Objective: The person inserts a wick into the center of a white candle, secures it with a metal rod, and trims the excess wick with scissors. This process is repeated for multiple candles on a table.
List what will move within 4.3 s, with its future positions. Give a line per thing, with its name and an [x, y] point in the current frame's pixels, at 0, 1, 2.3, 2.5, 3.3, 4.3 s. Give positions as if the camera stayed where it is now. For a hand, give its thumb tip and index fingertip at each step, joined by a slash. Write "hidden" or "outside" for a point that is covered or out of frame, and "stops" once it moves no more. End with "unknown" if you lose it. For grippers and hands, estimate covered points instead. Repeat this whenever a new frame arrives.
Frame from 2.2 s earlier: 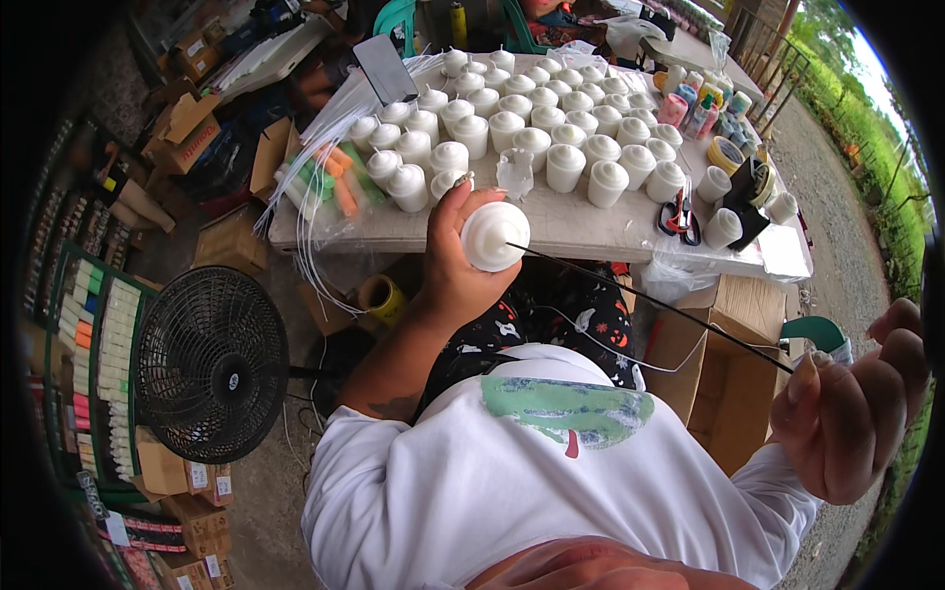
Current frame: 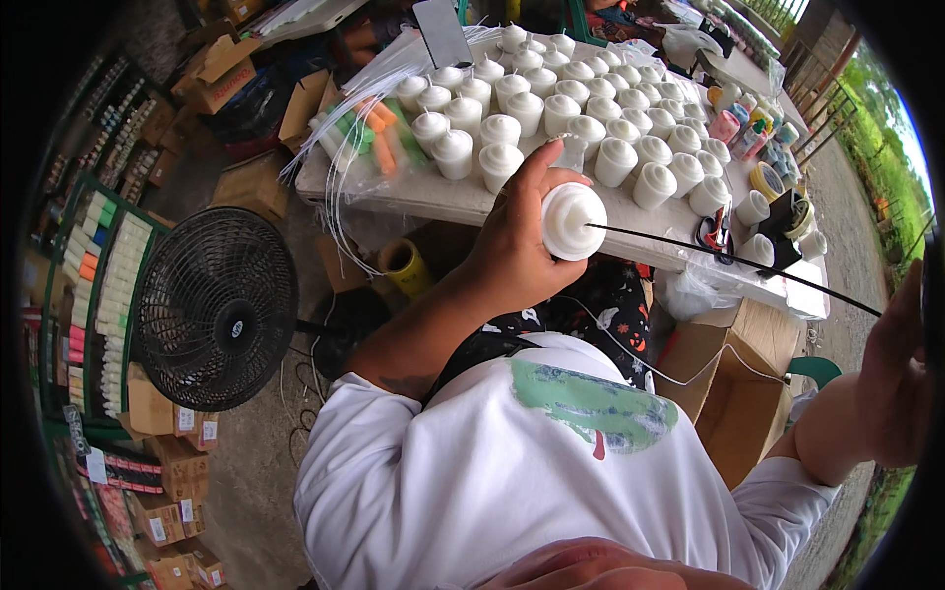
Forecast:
white candle: [571, 221] [534, 241] [586, 215] [589, 218] [582, 234] [667, 351]
thin metal rod: hidden [700, 228] [655, 216] stops
long white wick: [672, 379] [672, 379] [672, 379] [672, 379] [672, 379] [708, 373]
left hand: [577, 244]/[556, 142] [569, 265]/[520, 170] [602, 247]/[572, 154] [611, 247]/[574, 153] [603, 257]/[565, 165] [659, 373]/[681, 282]

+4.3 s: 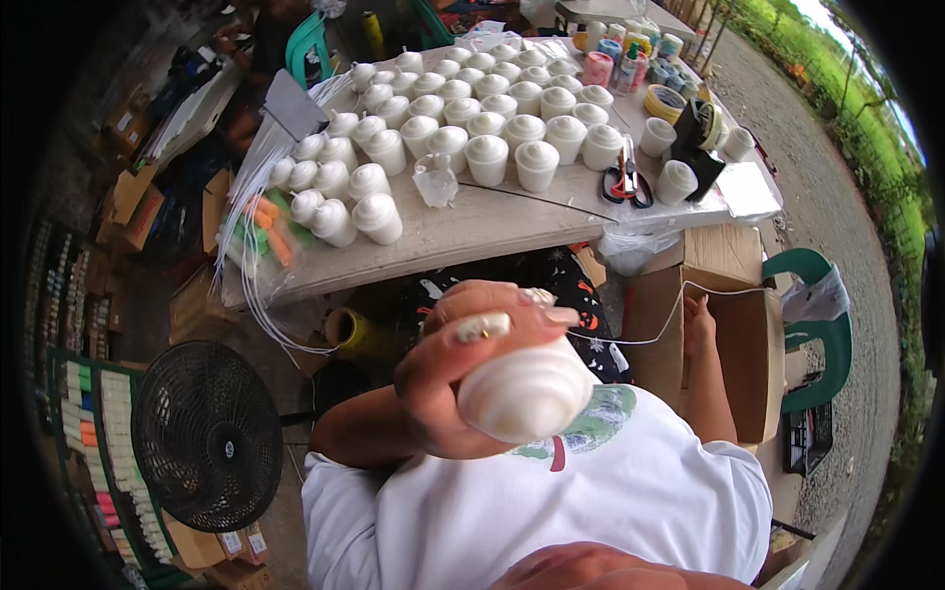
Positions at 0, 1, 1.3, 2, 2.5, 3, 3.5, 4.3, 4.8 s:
white candle: [524, 388] [452, 232] [406, 254] [457, 291] [467, 221] [490, 190] [481, 198] stops
long white wick: [664, 327] [577, 298] [522, 251] [520, 279] [570, 245] [582, 251] [563, 271] [549, 298] [552, 281]
left hand: [569, 382]/[505, 313] [407, 205]/[457, 202] [366, 244]/[420, 216] [451, 306]/[470, 211] [496, 237]/[453, 177] [509, 217]/[503, 191] [509, 277]/[515, 277] [404, 537]/[413, 500] outside
right hand: [701, 295]/[683, 297] [630, 293]/[623, 278] [592, 260]/[586, 250] [557, 282]/[553, 274] [599, 257]/[593, 238] [606, 265]/[603, 257] [586, 277]/[581, 268] [564, 295]/[564, 296] [562, 280]/[563, 287]

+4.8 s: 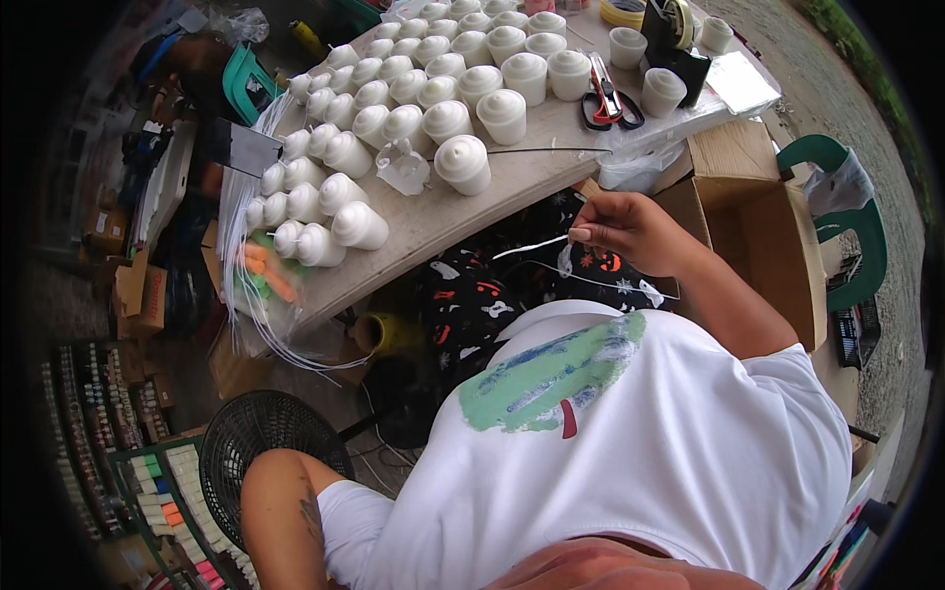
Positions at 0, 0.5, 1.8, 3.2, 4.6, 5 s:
white candle: [462, 164] [462, 164] [468, 160] [420, 223] [444, 226] [468, 227]
long white wick: [558, 239] [529, 229] [589, 198] [518, 250] [528, 222] [535, 211]
left hand: outside outside [492, 173]/[448, 137] [372, 226]/[408, 195] [449, 233]/[419, 196] [487, 236]/[433, 193]
right hand: [571, 231]/[575, 238] [546, 221]/[546, 225] [604, 199]/[601, 201] [548, 253]/[536, 244] [534, 235]/[534, 218] [534, 232]/[531, 221]

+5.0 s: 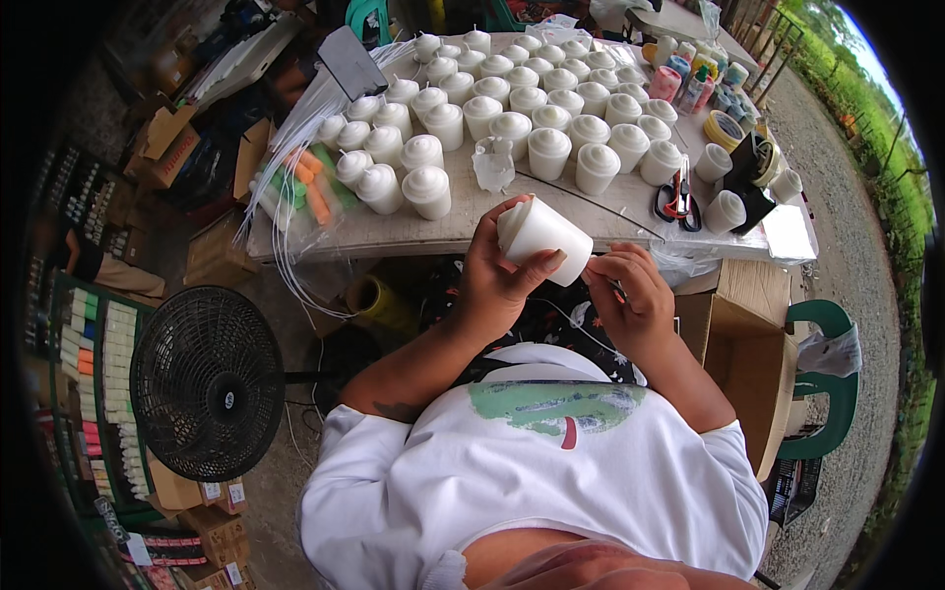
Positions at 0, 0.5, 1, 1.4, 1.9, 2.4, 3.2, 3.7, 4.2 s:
white candle: [545, 240] [544, 235] [552, 240] [549, 245] [545, 238] [586, 268] [598, 284] [531, 215] [533, 217]
long white wick: [598, 257] [592, 262] [577, 345] [567, 341] [584, 335] [597, 343] [608, 351] [581, 240] [575, 237]
left hand: [554, 257]/[522, 199] [558, 260]/[522, 193] [579, 260]/[548, 193] [579, 268]/[549, 196] [574, 280]/[533, 190] [597, 299]/[581, 221] [605, 312]/[592, 234] [506, 197]/[527, 189] [517, 205]/[529, 192]
right hand: [587, 274]/[593, 263] [585, 277]/[589, 266] [604, 277]/[601, 266] [605, 272]/[600, 263] [587, 271]/[582, 256] [595, 267]/[585, 255] [596, 273]/[588, 256] [577, 255]/[582, 226] [584, 248]/[585, 236]

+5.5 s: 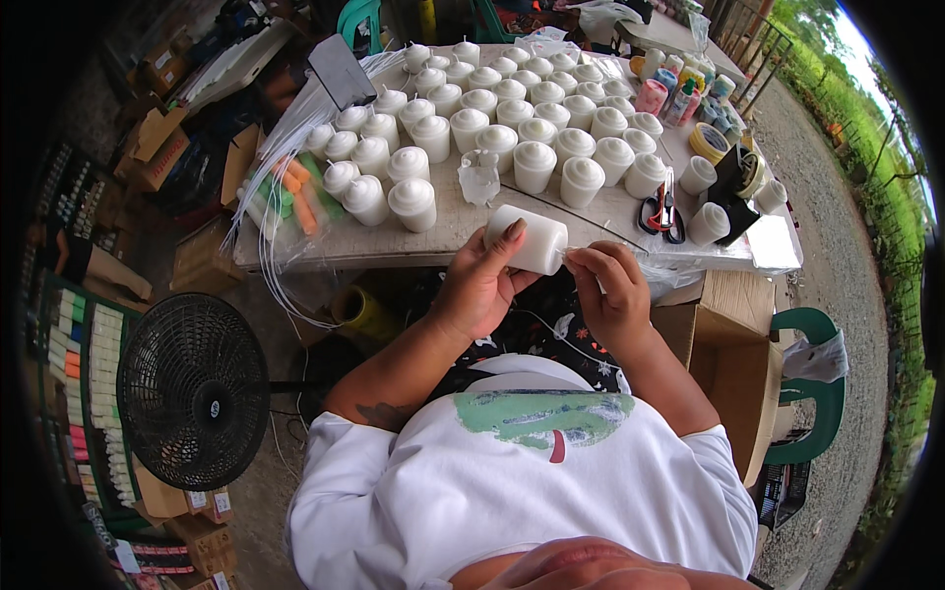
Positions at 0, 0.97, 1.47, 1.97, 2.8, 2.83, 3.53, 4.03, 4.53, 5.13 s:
white candle: [527, 240] [548, 172] [521, 187] stops
long white wick: [565, 255] [664, 266] [593, 319] [629, 306] [703, 257] [700, 257] [612, 262] [612, 259] [669, 271] [627, 279]
white candle: [613, 158] [613, 158] [613, 158] [613, 158] [591, 151] [581, 150] [488, 207] [497, 205] [538, 247] [586, 203]
left hand: [509, 226]/[527, 217] [578, 240]/[573, 175] [544, 325]/[552, 314] [549, 290]/[552, 266] [600, 180]/[612, 111] [592, 184]/[592, 108] [480, 223]/[481, 165] [487, 224]/[491, 159] [556, 279]/[543, 213] [567, 256]/[587, 234]
right hand: [570, 265]/[574, 252] [672, 272]/[670, 266] [615, 326]/[617, 317] [667, 314]/[669, 311] [714, 281]/[721, 273] [710, 280]/[718, 272] [635, 292]/[649, 275] [634, 290]/[649, 273] [679, 287]/[687, 277] [646, 293]/[650, 282]

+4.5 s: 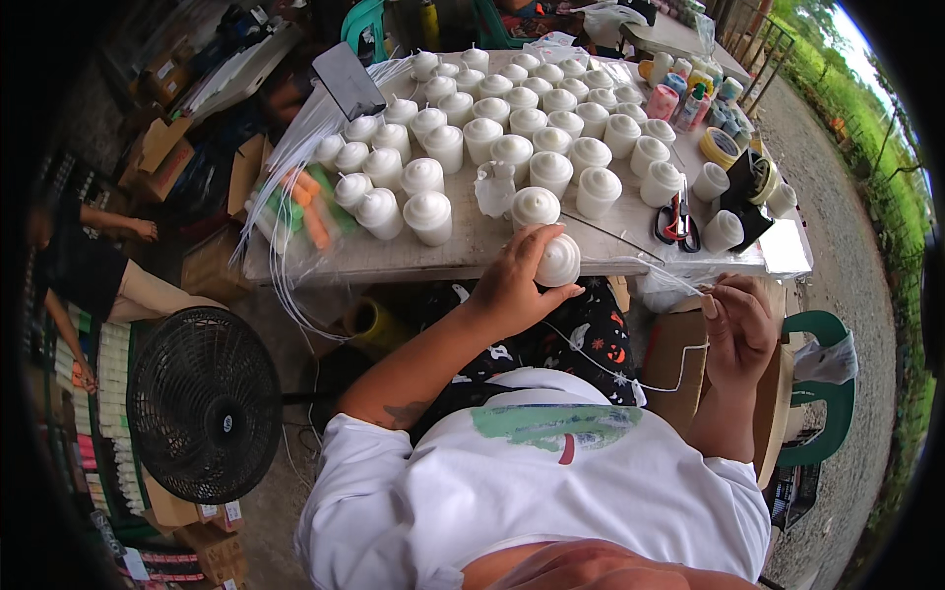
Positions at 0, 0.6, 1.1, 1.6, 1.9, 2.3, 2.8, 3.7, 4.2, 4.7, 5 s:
long white wick: [690, 286] [647, 294] [623, 312] [707, 280] [701, 280] [688, 292] [676, 292] [667, 297] [676, 293] [655, 291] [646, 274]
white candle: [557, 260] [606, 217] [606, 217] [606, 217] [603, 218] [599, 226] [591, 226] [611, 232] [611, 231] [618, 237] [621, 245]
left hand: [574, 292]/[562, 226] [588, 272]/[608, 248] [558, 307]/[553, 298] [595, 272]/[592, 226] [611, 245]/[582, 182] [592, 242]/[574, 183] [581, 241]/[573, 189] [587, 242]/[612, 199] [588, 238]/[612, 196] [591, 247]/[622, 201] [593, 253]/[628, 210]
right hand: [699, 302]/[707, 291] [666, 306]/[670, 296] [648, 320]/[650, 323] [722, 297]/[719, 302] [714, 299]/[718, 299] [705, 317]/[712, 318] [693, 319]/[703, 317] [680, 319]/[690, 317] [690, 307]/[697, 308] [653, 312]/[665, 273] [650, 287]/[658, 280]

